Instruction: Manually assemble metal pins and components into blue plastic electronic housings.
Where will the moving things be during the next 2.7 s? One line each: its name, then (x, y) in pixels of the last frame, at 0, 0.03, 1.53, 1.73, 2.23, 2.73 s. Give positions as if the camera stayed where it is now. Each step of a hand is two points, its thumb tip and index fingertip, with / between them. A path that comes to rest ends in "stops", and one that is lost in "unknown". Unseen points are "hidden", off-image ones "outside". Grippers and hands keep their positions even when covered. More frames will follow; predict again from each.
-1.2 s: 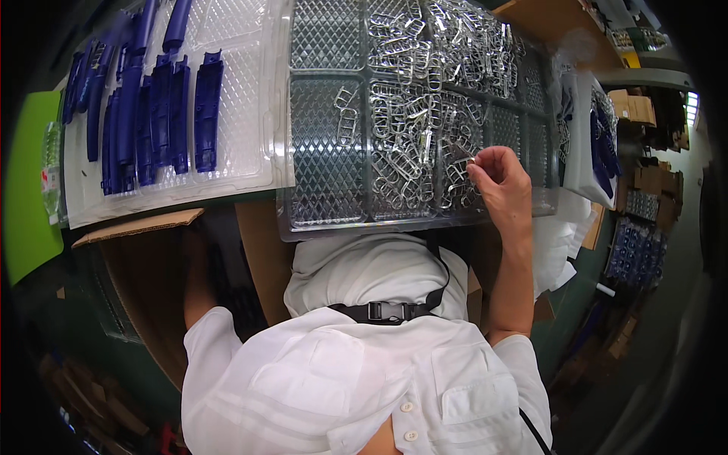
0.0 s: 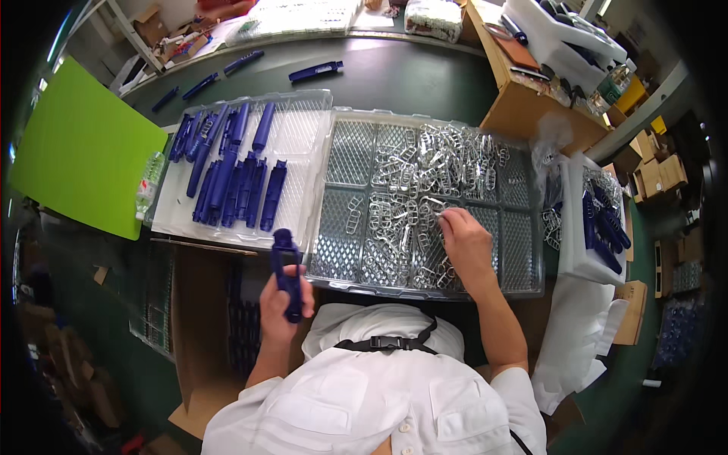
blue plastic housing with slot: (288, 274) (296, 272) (446, 288) (445, 290) stops
small silver metal frame clip: (433, 208) (437, 209) (446, 293) (445, 294) stops
left hand: (282, 292)/(297, 266) (298, 291)/(310, 265) (425, 308)/(444, 286) (425, 309)/(446, 288) (431, 310)/(443, 299) (437, 297)/(433, 309)
right hand: (440, 222)/(443, 215) (443, 225)/(446, 218) (463, 286)/(470, 280) (463, 284)/(468, 282) (462, 284)/(477, 266) (452, 285)/(464, 271)

